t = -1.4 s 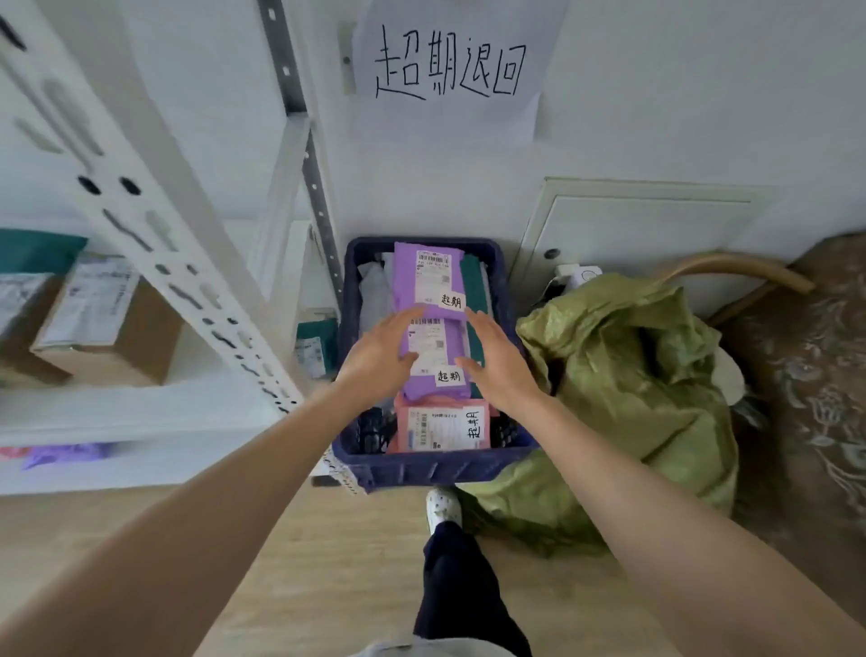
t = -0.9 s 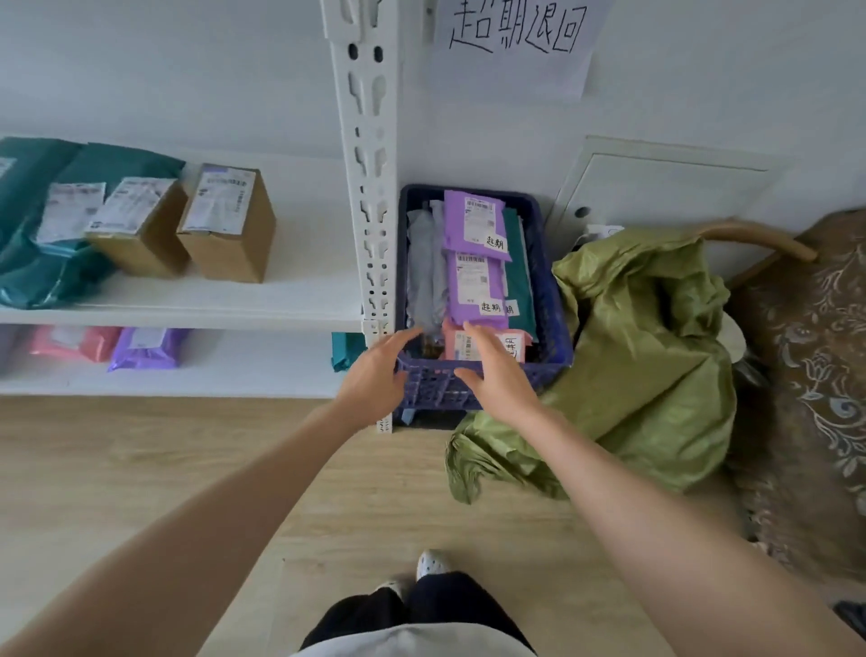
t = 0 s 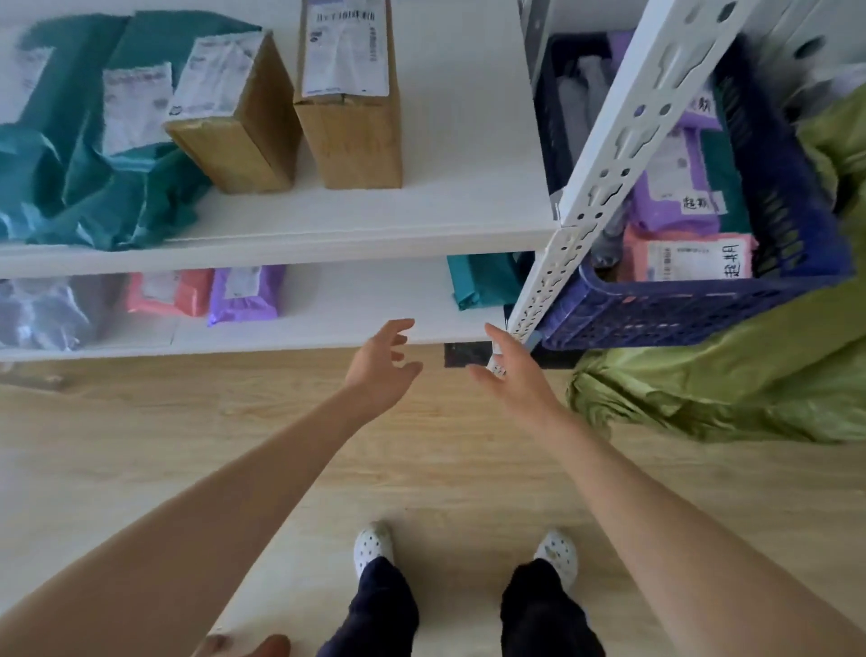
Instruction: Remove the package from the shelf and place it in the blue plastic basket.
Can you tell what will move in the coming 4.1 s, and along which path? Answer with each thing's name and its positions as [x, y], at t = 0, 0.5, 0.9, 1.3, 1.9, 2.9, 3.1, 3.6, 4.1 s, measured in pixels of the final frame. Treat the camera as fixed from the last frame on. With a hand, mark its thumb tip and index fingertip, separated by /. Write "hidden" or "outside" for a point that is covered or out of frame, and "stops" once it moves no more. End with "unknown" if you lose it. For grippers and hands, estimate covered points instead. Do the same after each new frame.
teal plastic mailer package: [484, 278] [484, 278] [484, 278] [466, 261] [427, 287] [368, 361] [363, 353] [356, 298] [359, 281]
left hand: [419, 359]/[411, 316] [421, 298]/[410, 270] [448, 269]/[437, 246] [470, 259]/[450, 243] [420, 291]/[403, 259] [364, 370]/[344, 329] [357, 363]/[341, 324] [343, 286]/[332, 275] [345, 273]/[335, 264]
right hand: [466, 363]/[484, 321] [450, 292]/[471, 267] [477, 247]/[490, 238] [488, 253]/[496, 249] [450, 274]/[457, 253] [396, 371]/[404, 334] [392, 360]/[400, 325] [379, 295]/[385, 268] [381, 282]/[387, 259]

